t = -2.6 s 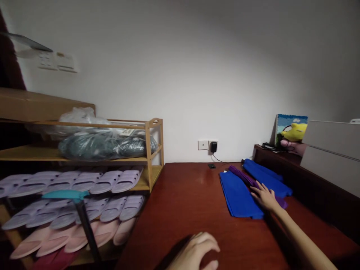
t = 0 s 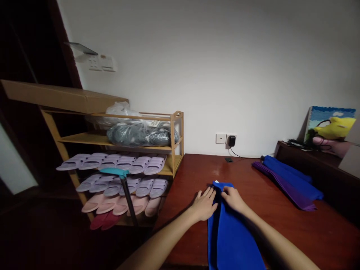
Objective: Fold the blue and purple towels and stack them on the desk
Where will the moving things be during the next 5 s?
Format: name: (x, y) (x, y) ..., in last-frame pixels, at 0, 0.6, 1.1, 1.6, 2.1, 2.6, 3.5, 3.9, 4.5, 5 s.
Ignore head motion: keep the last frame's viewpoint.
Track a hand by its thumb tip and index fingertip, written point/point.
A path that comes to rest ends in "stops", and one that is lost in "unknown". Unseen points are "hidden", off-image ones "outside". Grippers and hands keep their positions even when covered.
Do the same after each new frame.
blue towel with white tag: (233, 231) (236, 227) (241, 229) (244, 228) (248, 233) (236, 228) (226, 223) (228, 224) (221, 220) (221, 214)
left hand: (217, 205)/(217, 192) (214, 194)/(212, 182) (213, 200)/(212, 189) (210, 188)/(208, 187) (221, 198)/(219, 186) (205, 203)/(201, 189) (179, 200)/(180, 186) (184, 198)/(183, 185) stops
right hand: (223, 193)/(223, 196) (251, 198)/(250, 195) (265, 199)/(261, 191) (249, 198)/(248, 188) unknown

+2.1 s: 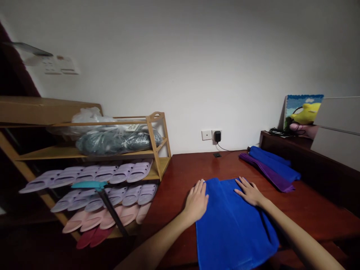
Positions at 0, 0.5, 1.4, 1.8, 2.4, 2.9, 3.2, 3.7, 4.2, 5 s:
blue towel with white tag: (233, 224) (224, 221) (214, 218) (215, 218) (210, 215) (210, 210) (211, 212) (213, 221) (214, 220) (216, 216)
left hand: (207, 194)/(205, 183) (191, 202)/(188, 188) (164, 203)/(166, 189) (171, 200)/(170, 188) (169, 200)/(169, 188) (169, 200)/(169, 188) (169, 201)/(169, 188) (170, 202)/(170, 188) (168, 195)/(170, 185) (173, 190)/(173, 181)

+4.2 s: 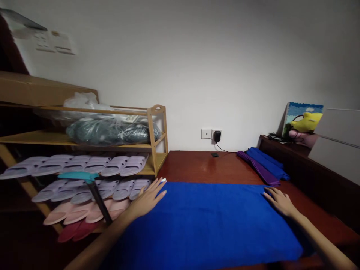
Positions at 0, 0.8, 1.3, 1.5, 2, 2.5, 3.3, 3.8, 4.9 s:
left hand: (164, 194)/(166, 183) (169, 189)/(169, 179) (169, 199)/(168, 186) (167, 206)/(168, 189) (155, 232)/(161, 209) (148, 230)/(154, 210) (166, 182)/(167, 175) (170, 183)/(169, 175) (161, 211)/(163, 195)
right hand: (266, 195)/(265, 189) (262, 185)/(264, 180) (264, 189)/(263, 183) (265, 193)/(263, 185) (281, 223)/(275, 204) (288, 225)/(282, 208) (274, 223)/(269, 203) (274, 222)/(269, 203) (281, 217)/(277, 200)

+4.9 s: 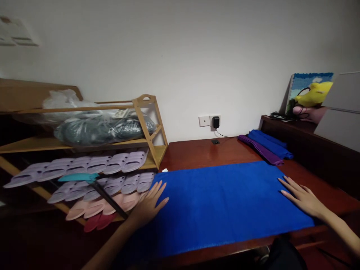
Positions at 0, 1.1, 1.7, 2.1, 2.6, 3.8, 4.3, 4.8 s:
blue towel with white tag: (217, 204) (223, 202) (230, 200) (227, 197) (222, 174) (218, 160) (218, 157) (218, 160)
left hand: (166, 201)/(165, 186) (220, 166)/(217, 165) (219, 154)/(214, 155) (202, 141)/(199, 140) (183, 126)/(180, 126) (175, 124)/(173, 119) (168, 120)/(169, 118) (145, 118)/(147, 120)

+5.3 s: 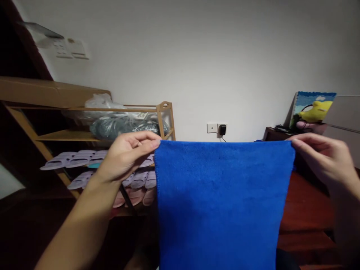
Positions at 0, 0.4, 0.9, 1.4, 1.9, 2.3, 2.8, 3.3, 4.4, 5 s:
blue towel with white tag: (222, 208) (218, 198) (215, 204) (212, 197) (213, 201) (213, 201) (213, 197) stops
left hand: (163, 144)/(162, 145) (182, 157)/(181, 161) (188, 165)/(185, 168) (186, 164)/(187, 164) (207, 170)/(205, 164) (202, 172)/(198, 165) (200, 166)/(198, 161) (204, 192)/(204, 179) (201, 209)/(204, 190) (200, 168)/(197, 161)
right hand: (293, 144)/(287, 142) (253, 154)/(252, 158) (234, 164)/(236, 168) (229, 162)/(229, 165) (210, 171)/(211, 164) (216, 171)/(219, 164) (217, 166)/(219, 160) (219, 187)/(219, 174) (234, 226)/(226, 201) (220, 173)/(221, 165)

